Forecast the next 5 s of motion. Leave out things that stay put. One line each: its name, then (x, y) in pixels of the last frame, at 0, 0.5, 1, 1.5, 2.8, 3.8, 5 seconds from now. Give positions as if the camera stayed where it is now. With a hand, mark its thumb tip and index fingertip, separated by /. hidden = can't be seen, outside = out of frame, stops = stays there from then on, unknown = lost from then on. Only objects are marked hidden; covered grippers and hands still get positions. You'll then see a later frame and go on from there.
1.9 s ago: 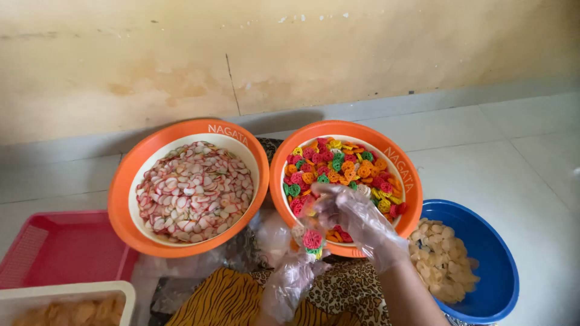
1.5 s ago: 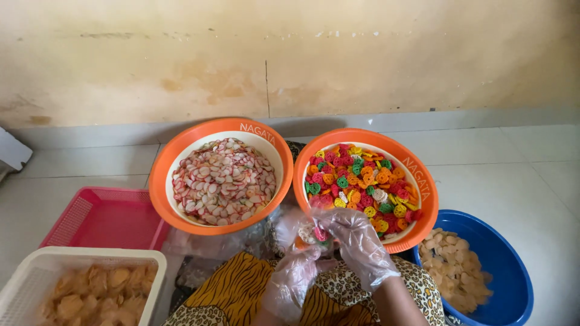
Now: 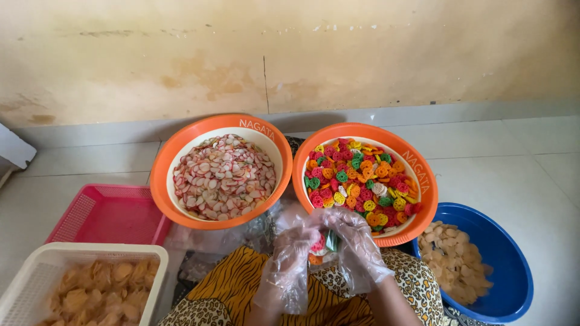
clear plastic bag of colorful crackers: (321, 245) (316, 240) (209, 289) outside outside outside hidden
left hand: (311, 225)/(302, 242) (307, 234)/(315, 223) (203, 279)/(210, 265) outside outside outside (275, 239)/(269, 244)
right hand: (330, 224)/(326, 215) (314, 222)/(309, 218) (201, 277)/(200, 275) outside outside (128, 308)/(124, 303) (348, 203)/(347, 201)

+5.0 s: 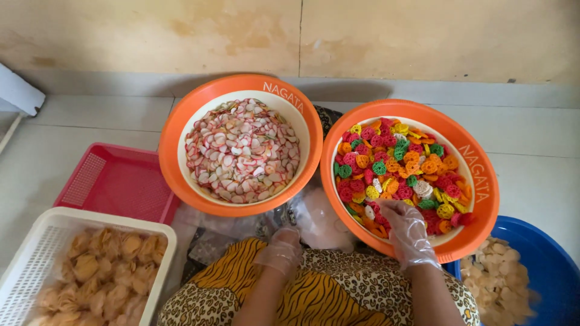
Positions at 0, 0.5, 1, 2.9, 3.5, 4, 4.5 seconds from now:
small clear plastic bag: hidden hidden hidden (327, 261) (319, 238) (336, 253) (344, 235)
left hand: (289, 223)/(282, 227) (269, 221)/(265, 225) (277, 218)/(271, 221) (297, 299)/(313, 274) (334, 259)/(323, 261) (322, 257)/(318, 264) (355, 262)/(355, 254)
right hand: (380, 209)/(378, 204) (380, 211)/(380, 205) (373, 213)/(372, 207) (379, 289)/(355, 284) (342, 249)/(336, 245) (350, 257)/(356, 262) (350, 254)/(337, 226)

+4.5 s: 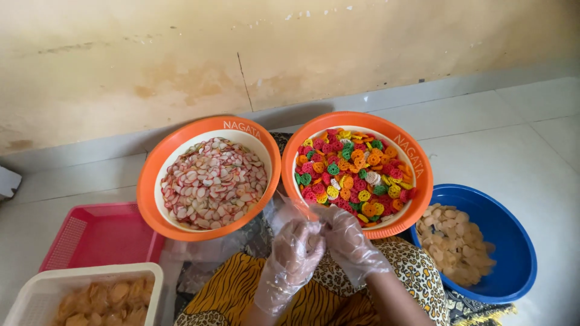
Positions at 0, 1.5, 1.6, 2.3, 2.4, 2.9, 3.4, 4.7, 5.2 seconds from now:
small clear plastic bag: (304, 214) (346, 192) (347, 191) (340, 190) (340, 189) (335, 190) (333, 189) (345, 178) (344, 183)
orange flower-shaped cracker: hidden hidden hidden hidden hidden hidden hidden (351, 171) (327, 193)
left hand: (317, 234)/(311, 222) (344, 204)/(337, 194) (353, 204)/(337, 183) (340, 201)/(339, 199) (341, 200)/(339, 198) (339, 197)/(337, 198) (340, 198)/(339, 199) (327, 176)/(335, 179) (325, 183)/(330, 178)
right hand: (313, 231)/(298, 210) (365, 191)/(354, 181) (366, 189)/(356, 178) (344, 204)/(344, 195) (348, 200)/(347, 195) (380, 209)/(382, 208) (371, 212)/(375, 208) (380, 185)/(372, 178) (380, 181)/(378, 177)

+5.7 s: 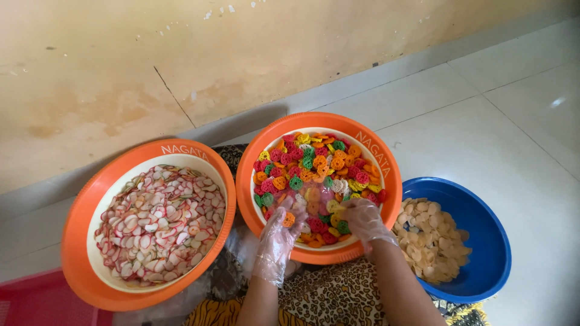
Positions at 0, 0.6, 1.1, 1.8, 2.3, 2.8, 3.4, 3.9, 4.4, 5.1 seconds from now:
orange flower-shaped cracker: (288, 219) (293, 218) (291, 219) (290, 227) (289, 224) (291, 225) (293, 228) stops
yellow flower-shaped cracker: (333, 206) (335, 196) (296, 204) (278, 212) (280, 212) (283, 212) (284, 214) (286, 215) (288, 216) (282, 218)
yellow flower-shaped cracker: hidden hidden hidden hidden hidden (348, 188) (341, 184) (320, 199) (317, 202) hidden
left hand: (283, 211)/(290, 200) (289, 210)/(298, 201) (287, 209)/(300, 204) (291, 215)/(296, 206) (270, 206)/(295, 199) (271, 205)/(296, 197) (271, 204)/(303, 202) (272, 202)/(298, 199) (287, 212)/(301, 201) (268, 206)/(287, 196)
right hand: (339, 216)/(339, 208) (336, 197)/(348, 195) (321, 190)/(314, 190) (323, 194)/(317, 191) (338, 201)/(357, 206) (349, 194)/(352, 185) (343, 185)/(349, 179) (327, 199)/(332, 199) (329, 195)/(328, 197) (346, 191)/(339, 189)

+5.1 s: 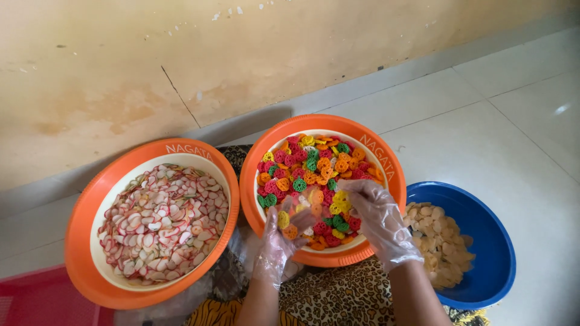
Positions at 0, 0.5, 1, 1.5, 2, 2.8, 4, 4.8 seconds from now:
small clear plastic bag: (307, 211) (308, 213) (322, 211) (327, 224) (325, 224) (322, 206) (313, 210) (306, 203)
orange flower-shaped cracker: (290, 232) (292, 233) hidden hidden hidden hidden hidden (293, 220)
yellow flower-shaped cracker: (283, 220) (287, 220) hidden hidden hidden hidden hidden (283, 205)
left hand: (269, 208)/(288, 198) (276, 208)/(293, 202) (282, 203)/(284, 193) (336, 211)/(332, 215) (319, 218)/(321, 218) (320, 208)/(320, 215) (290, 207)/(286, 208) (281, 209)/(291, 194)
right hand: (347, 195)/(340, 193) (330, 194)/(329, 198) (337, 191)/(339, 195) (337, 200)/(334, 198) (346, 201)/(341, 195) (337, 209)/(326, 206) (321, 205)/(316, 205) (335, 182)/(340, 192)

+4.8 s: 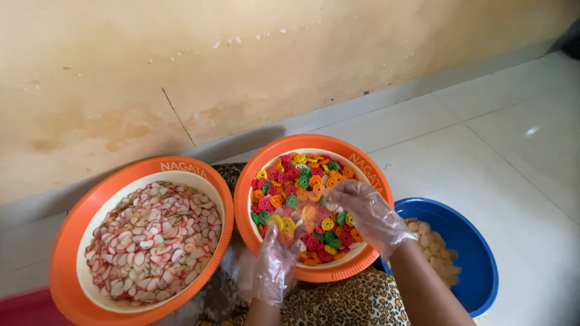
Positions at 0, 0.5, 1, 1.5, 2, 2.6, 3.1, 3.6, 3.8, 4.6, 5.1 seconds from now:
small clear plastic bag: (299, 220) (298, 224) (291, 229) (291, 229) (293, 229) (291, 230) (288, 227) (285, 230) (284, 234) (286, 227) (288, 228)
orange flower-shaped cracker: (285, 237) (289, 242) (280, 245) (280, 246) (283, 246) (287, 244) (285, 242) (282, 245) stops
yellow flower-shaped cracker: (276, 223) (281, 229) (272, 231) (272, 233) (277, 232) (282, 229) (278, 227) (277, 230) (276, 231) (270, 233) (270, 234)
yellow flower-shaped cracker: (288, 224) (292, 230) (282, 234) (282, 235) (286, 235) (291, 232) (289, 230) hidden hidden hidden hidden
red flower-shaped cracker: hidden hidden hidden hidden (340, 215) (299, 223) (292, 217) (286, 223) stops
left hand: (274, 227)/(284, 212) (276, 227)/(288, 214) (267, 228)/(280, 224) (268, 228)/(282, 224) (271, 227)/(286, 223) (274, 225)/(290, 218) (269, 227)/(286, 215) (277, 229)/(283, 217) (282, 231)/(286, 217) (283, 232)/(280, 219) (284, 236)/(283, 216)
right hand: (327, 198)/(331, 208) (313, 223)/(311, 211) (322, 244)/(324, 242) (313, 226)/(310, 218) (342, 220)/(344, 220) (298, 223)/(300, 209) (296, 213)/(290, 215) (303, 215)/(301, 221) (299, 218)/(288, 220) (328, 245)/(321, 244) (331, 219)/(328, 211)

